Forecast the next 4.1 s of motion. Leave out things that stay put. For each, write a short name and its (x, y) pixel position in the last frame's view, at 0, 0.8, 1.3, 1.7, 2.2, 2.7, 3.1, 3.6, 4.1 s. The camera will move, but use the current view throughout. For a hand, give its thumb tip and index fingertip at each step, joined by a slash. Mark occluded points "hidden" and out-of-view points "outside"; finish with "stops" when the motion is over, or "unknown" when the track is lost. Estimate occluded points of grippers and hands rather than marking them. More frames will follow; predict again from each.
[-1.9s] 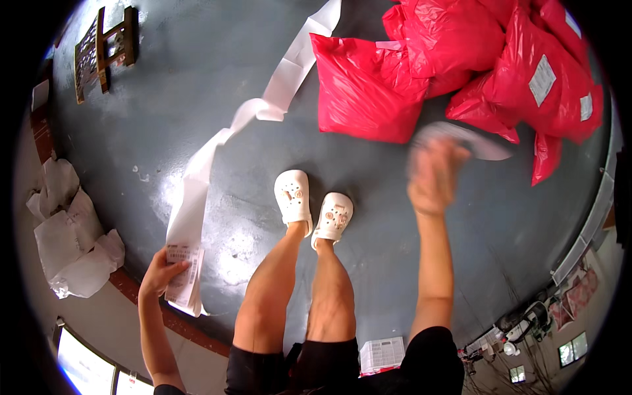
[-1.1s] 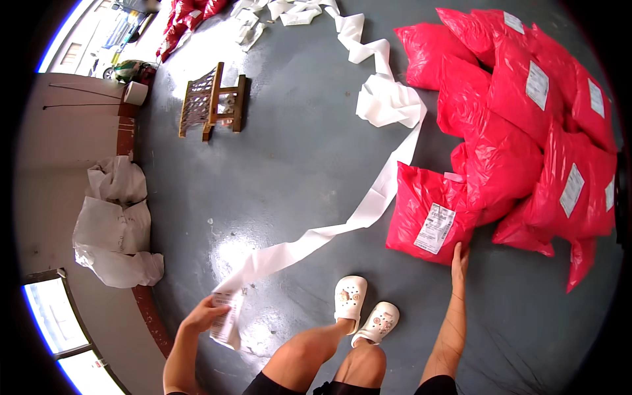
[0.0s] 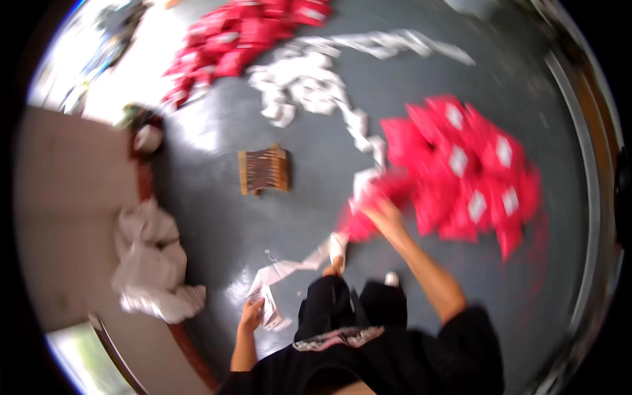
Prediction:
folded strip of shipping labels: (265, 306) (308, 297) (330, 264) (322, 275) (340, 265) (348, 283) (347, 294) (342, 267) (326, 285)
red plastic mailer bag: (472, 207) (472, 207) (477, 209) (474, 195) (423, 16) hidden hidden hidden hidden
red plastic mailer bag: (507, 202) (507, 202) (507, 202) (507, 202) (507, 202) (507, 202) (511, 205) (530, 166) (342, 33)
left hand: (265, 300)/(265, 294) (305, 283)/(300, 276) (330, 256)/(325, 257) (325, 264)/(322, 265) (339, 251)/(335, 250) (349, 270)/(344, 268) (345, 282)/(340, 284) (339, 262)/(336, 264) (325, 274)/(322, 272)
right hand: (368, 216)/(365, 216) (441, 231)/(438, 232) (458, 232)/(454, 235) (461, 199)/(459, 202) (407, 153)/(401, 151) (500, 229)/(492, 232) (491, 229)/(491, 232) (488, 164)/(486, 164) (434, 179)/(432, 182)

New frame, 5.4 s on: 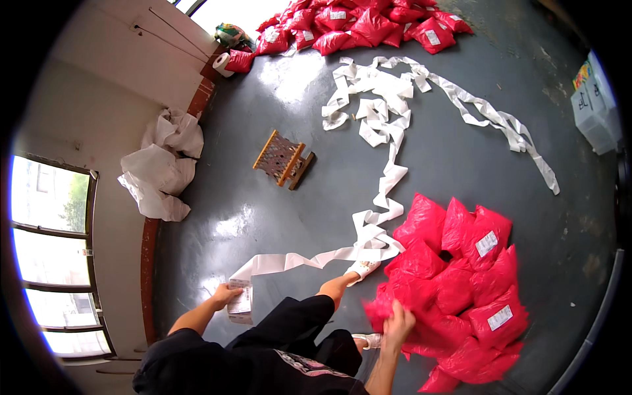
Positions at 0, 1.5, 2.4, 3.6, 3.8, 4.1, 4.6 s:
folded strip of shipping labels: (240, 299) (248, 315) (414, 302) (368, 363) (385, 378) (413, 391) outside
red plastic mailer bag: (497, 319) (500, 327) (514, 124) hidden hidden hidden hidden
white shipping label: hidden hidden hidden (492, 390) (469, 359) stops
left hand: (240, 292)/(241, 290) (250, 306)/(249, 303) (409, 299)/(411, 294) (373, 362)/(376, 356) (389, 374)/(389, 370) (415, 394)/(416, 382) (444, 394)/(451, 382)
right hand: (395, 306)/(392, 316) (477, 337)/(477, 335) (433, 295)/(439, 288) (476, 390)/(484, 387) (453, 366)/(467, 359) (464, 351)/(477, 347) (476, 381)/(478, 378)

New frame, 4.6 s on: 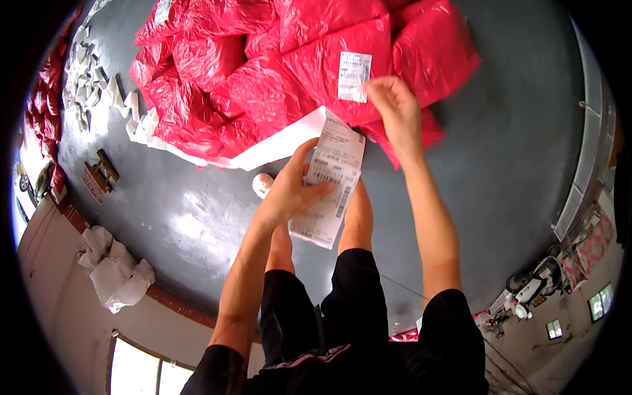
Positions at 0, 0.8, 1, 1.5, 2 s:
folded strip of shipping labels: (324, 200) (310, 215) (296, 223) (331, 183) (314, 163)
white shipping label: (340, 146) (509, 91) (463, 55) (438, 51) (409, 36)
left hand: (330, 183)/(321, 148) (326, 202)/(325, 183) (309, 209)/(308, 195) (340, 159)/(337, 166) (313, 160)/(317, 158)
right hand: (363, 98)/(364, 89) (518, 111)/(509, 104) (444, 76)/(461, 63) (415, 49)/(429, 34) (319, 157)/(303, 114)

